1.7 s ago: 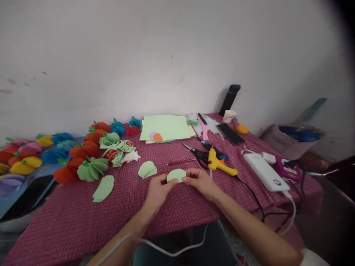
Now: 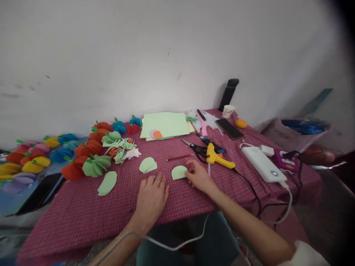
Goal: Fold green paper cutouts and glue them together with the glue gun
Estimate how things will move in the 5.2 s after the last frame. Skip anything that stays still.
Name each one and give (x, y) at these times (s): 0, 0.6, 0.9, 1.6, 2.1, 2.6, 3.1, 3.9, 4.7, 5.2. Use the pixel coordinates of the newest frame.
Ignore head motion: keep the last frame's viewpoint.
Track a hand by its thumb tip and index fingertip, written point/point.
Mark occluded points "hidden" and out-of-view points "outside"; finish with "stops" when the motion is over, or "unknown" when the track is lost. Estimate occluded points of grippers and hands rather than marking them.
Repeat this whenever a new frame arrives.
yellow hot glue gun: (215, 157) (215, 157) (215, 157) (215, 157) (215, 157) (213, 156) (213, 156) (217, 155) (206, 159) (203, 164)
left hand: (168, 186)/(167, 178) (179, 187)/(182, 177) (178, 188)/(181, 179) (178, 185)/(180, 181) (178, 179)/(181, 176) (181, 176)/(180, 175) (182, 180)/(184, 175) (191, 191)/(189, 180) (215, 186)/(214, 179) (212, 188)/(213, 185)
right hand: (186, 173)/(186, 165) (190, 181)/(183, 177) (188, 185)/(181, 178) (183, 180)/(178, 172) (208, 165)/(199, 157) (221, 163)/(215, 154) (221, 163)/(214, 153) (218, 154)/(211, 153) (205, 162)/(202, 161) (198, 176)/(192, 171)

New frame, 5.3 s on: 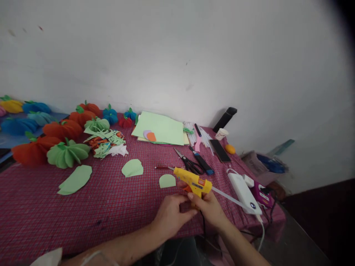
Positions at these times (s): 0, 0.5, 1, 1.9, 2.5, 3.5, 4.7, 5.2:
yellow hot glue gun: (195, 183) (187, 181) (187, 183) (199, 177) (186, 172) (182, 174) (180, 177) (180, 177)
left hand: (196, 211)/(196, 206) (204, 208)/(211, 197) (203, 208)/(208, 198) (173, 211)/(172, 196) (176, 212)/(170, 192) (180, 213)/(170, 192) stops
right hand: (189, 193)/(184, 184) (187, 194)/(183, 198) unknown

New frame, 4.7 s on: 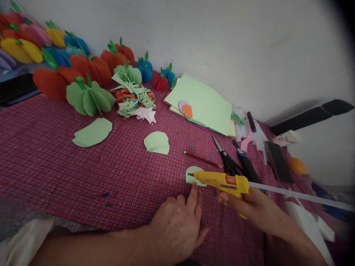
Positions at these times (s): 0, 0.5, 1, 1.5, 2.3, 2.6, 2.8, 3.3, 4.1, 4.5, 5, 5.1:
yellow hot glue gun: (226, 183) (226, 184) (226, 185) (227, 186) (226, 178) (227, 178) (226, 183) (225, 178) (232, 177) (235, 177) (241, 182) (242, 183)
left hand: (207, 228)/(199, 194) (206, 228)/(199, 194) (207, 228)/(200, 193) (207, 229)/(200, 193) (206, 229)/(199, 195) (206, 228)/(199, 195) (206, 228)/(199, 194) (207, 229)/(199, 196) (202, 225)/(200, 194) (200, 224)/(199, 194) (198, 220)/(200, 194) (198, 220)/(200, 193)
right hand: (221, 196)/(213, 190) (222, 197)/(218, 198) (223, 199)/(221, 202) (224, 203)/(222, 203) (220, 188)/(218, 191) (221, 189)/(219, 193) (221, 195)/(218, 198) (219, 188)/(220, 195) (226, 186)/(229, 196) (230, 187)/(227, 192) (238, 193)/(233, 195) (239, 194)/(233, 196)

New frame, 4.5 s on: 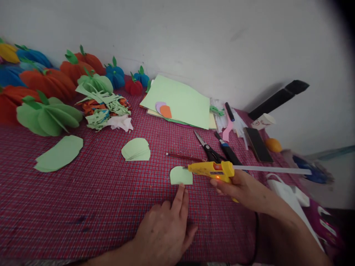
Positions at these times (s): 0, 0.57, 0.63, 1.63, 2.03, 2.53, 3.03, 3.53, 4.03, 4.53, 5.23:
yellow hot glue gun: (215, 170) (221, 173) (223, 174) (227, 184) (226, 183) (224, 175) (219, 171) (214, 170) (207, 171) (204, 173) (214, 170)
right hand: (211, 181)/(210, 185) (219, 185)/(217, 187) (220, 186)/(217, 188) (227, 195)/(221, 194) (227, 194)/(221, 193) (221, 187)/(217, 187) (216, 182)/(213, 184) (212, 181)/(206, 180) (205, 182)/(197, 177) (203, 185)/(192, 175) (211, 181)/(206, 179)

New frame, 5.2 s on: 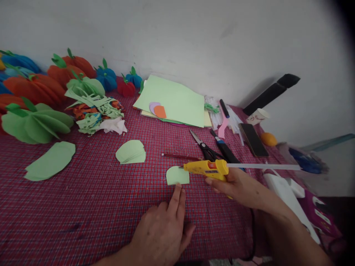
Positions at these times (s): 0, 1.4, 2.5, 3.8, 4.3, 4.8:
yellow hot glue gun: (210, 168) (222, 180) (217, 171) (199, 176) (201, 180) (227, 177)
right hand: (207, 180)/(202, 178) (223, 191)/(217, 189) (214, 183)/(214, 186) (198, 187)/(189, 180) (202, 193)/(194, 189) (226, 191)/(221, 188)

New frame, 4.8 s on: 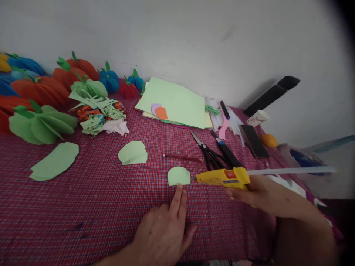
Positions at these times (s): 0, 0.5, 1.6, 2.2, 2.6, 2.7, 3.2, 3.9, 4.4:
yellow hot glue gun: (228, 178) (223, 180) (215, 169) (255, 177) (237, 187) (238, 183) (234, 178) (242, 188) (242, 188)
folded green paper cutout: (133, 151) (133, 151) (133, 151) (133, 151) (133, 151) (133, 151) (133, 151) (133, 147) (171, 157)
left hand: (186, 221)/(184, 193) (186, 222)/(185, 193) (187, 222)/(185, 193) (186, 218)/(184, 192) (169, 207)/(169, 187) (135, 185)/(136, 169) (125, 160)/(124, 152) (124, 152)/(125, 154) (145, 157)/(153, 146)
right hand: (227, 192)/(221, 189) (223, 193)/(214, 187) (214, 181)/(210, 180) (251, 192)/(240, 187) (243, 200)/(237, 186) (247, 195)/(241, 186) (244, 183)/(240, 167) (140, 146)/(141, 148) (173, 158)/(177, 150)

